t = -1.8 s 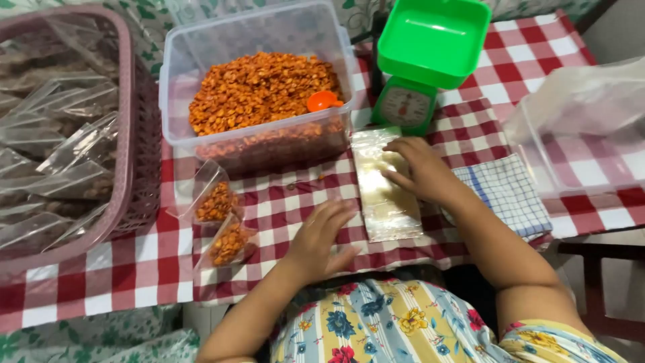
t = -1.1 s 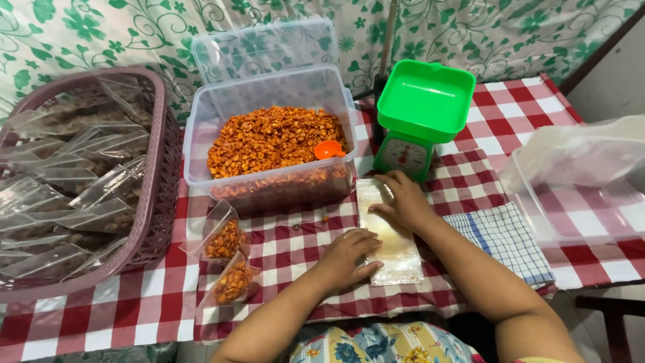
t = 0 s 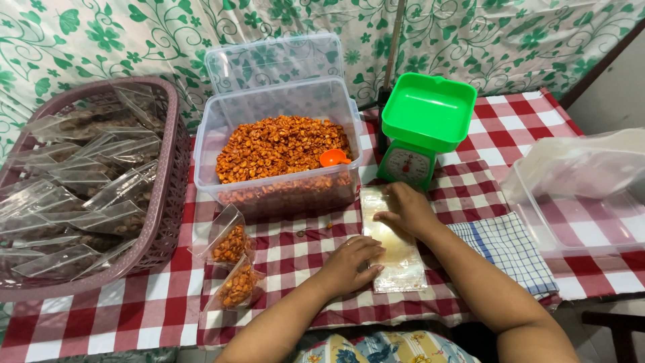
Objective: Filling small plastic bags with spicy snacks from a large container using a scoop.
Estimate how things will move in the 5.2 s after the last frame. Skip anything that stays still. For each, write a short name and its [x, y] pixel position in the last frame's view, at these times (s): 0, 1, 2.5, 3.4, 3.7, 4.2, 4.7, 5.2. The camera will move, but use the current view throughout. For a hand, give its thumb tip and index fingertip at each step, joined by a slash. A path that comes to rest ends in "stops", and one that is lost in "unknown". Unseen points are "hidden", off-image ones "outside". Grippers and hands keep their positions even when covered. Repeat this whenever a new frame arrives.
small clear plastic bag: [393, 242] [392, 238] [370, 224] [349, 249] [359, 252] [358, 258] stops
left hand: [380, 268]/[383, 253] [382, 269]/[386, 250] [383, 258]/[347, 213] [369, 257]/[342, 217] [381, 271]/[365, 229] [379, 273]/[363, 227] [380, 278]/[358, 227] [371, 283]/[344, 233]
right hand: [375, 218]/[384, 193] [386, 199]/[391, 195] [361, 227]/[368, 220] [366, 240]/[368, 218] [376, 241]/[369, 227] [365, 249]/[364, 224] [368, 253]/[369, 258] [387, 251]/[386, 258]

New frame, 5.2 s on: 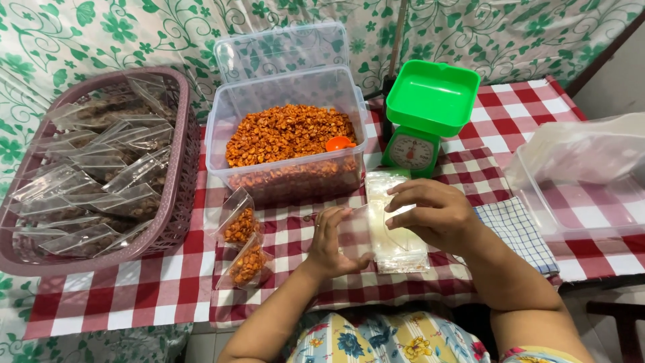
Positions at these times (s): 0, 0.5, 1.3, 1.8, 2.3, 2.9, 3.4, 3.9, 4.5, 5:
small clear plastic bag: [361, 232] [363, 228] [356, 218] [333, 212] [326, 211] [324, 212] [322, 213] [324, 212] stops
orange plastic scoop: [342, 144] [342, 144] [342, 144] [342, 144] [327, 125] [328, 139] [331, 135] [326, 121] [314, 128] [331, 124]
left hand: [375, 256]/[349, 209] [378, 257]/[353, 205] [376, 229]/[352, 193] [355, 230]/[335, 190] [345, 226]/[324, 190] [344, 226]/[325, 192] [342, 227]/[323, 192] [343, 226]/[325, 192] [346, 225]/[325, 190] [351, 224]/[324, 184]
right hand: [389, 218]/[389, 226] [393, 221]/[394, 226] [366, 232]/[362, 229] [352, 192]/[348, 179] [318, 147]/[321, 140] [333, 148]/[328, 145] [334, 126]/[334, 120] [324, 127]/[321, 123] [309, 135]/[301, 129] [336, 102]/[332, 98]

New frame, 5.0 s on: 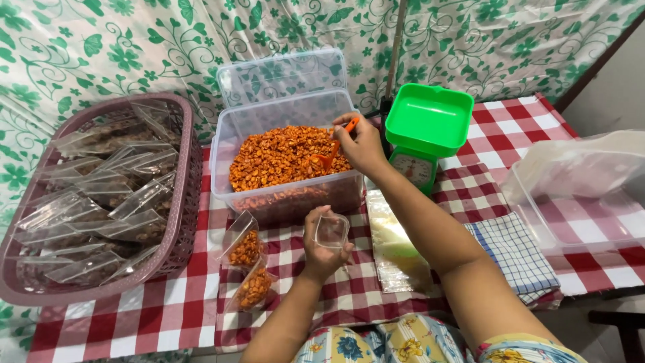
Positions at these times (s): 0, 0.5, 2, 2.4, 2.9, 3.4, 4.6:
small clear plastic bag: [332, 233] [314, 213] [305, 150] [352, 202] [333, 235] [329, 232] [298, 157]
orange plastic scoop: [334, 149] [340, 147] [315, 106] [353, 162] [335, 163] [311, 173] [343, 145]
left hand: [357, 247]/[329, 208] [351, 228]/[297, 181] [330, 141]/[294, 117] [375, 222]/[348, 175] [354, 250]/[332, 207] [350, 251]/[325, 209] [334, 167]/[276, 117]
right hand: [338, 128]/[334, 124] [334, 137]/[333, 133] [329, 162]/[311, 164] [348, 154]/[351, 148] [340, 161]/[335, 146] [304, 177]/[302, 174] [357, 118]/[354, 120]

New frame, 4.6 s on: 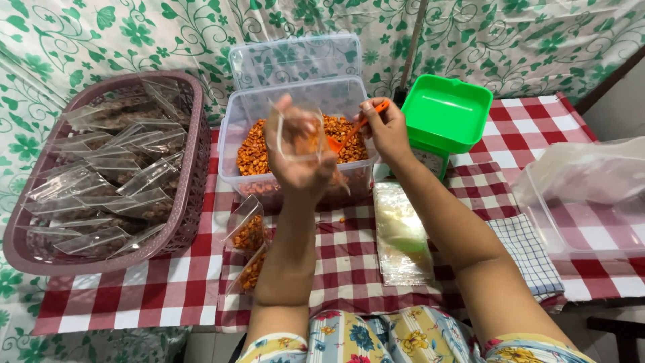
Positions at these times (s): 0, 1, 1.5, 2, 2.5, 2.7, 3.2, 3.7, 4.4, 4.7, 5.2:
small clear plastic bag: [302, 139] [313, 120] stops
orange plastic scoop: [350, 132] [324, 94] [337, 76] [336, 125] [340, 145] [343, 140] [346, 137] stops
left hand: [339, 152]/[283, 97] [336, 124]/[296, 101] stops
right hand: [366, 104]/[363, 107] [343, 87]/[334, 88] [341, 129]/[327, 128] [336, 130]/[330, 121] [336, 124]/[339, 132] [339, 119]/[344, 128] [339, 116]/[340, 121] [342, 115]/[342, 120] [346, 112]/[349, 116] [348, 112]/[352, 113] [354, 109]/[359, 107]

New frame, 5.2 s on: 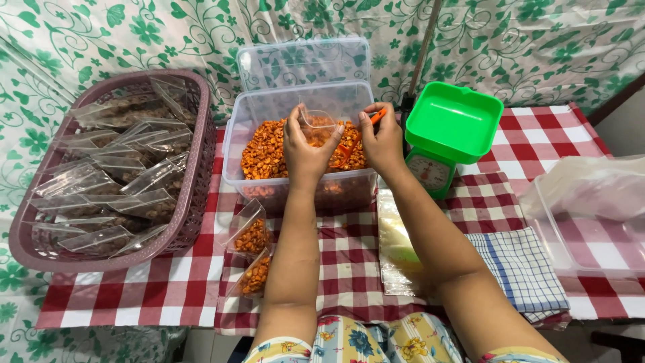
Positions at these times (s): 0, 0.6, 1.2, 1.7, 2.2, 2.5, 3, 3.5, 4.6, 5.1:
orange plastic scoop: [356, 140] [375, 118] [383, 93] [372, 74] [341, 79] [327, 108] [361, 89] [349, 130] [352, 146] [353, 147]
right hand: [363, 114]/[369, 112] [391, 85]/[397, 83] [409, 45]/[416, 45] [403, 17]/[411, 18] [356, 53]/[360, 50] [321, 156]/[310, 155] [372, 105]/[363, 99] [351, 137]/[343, 133] [346, 130]/[348, 123] [346, 129]/[349, 123]

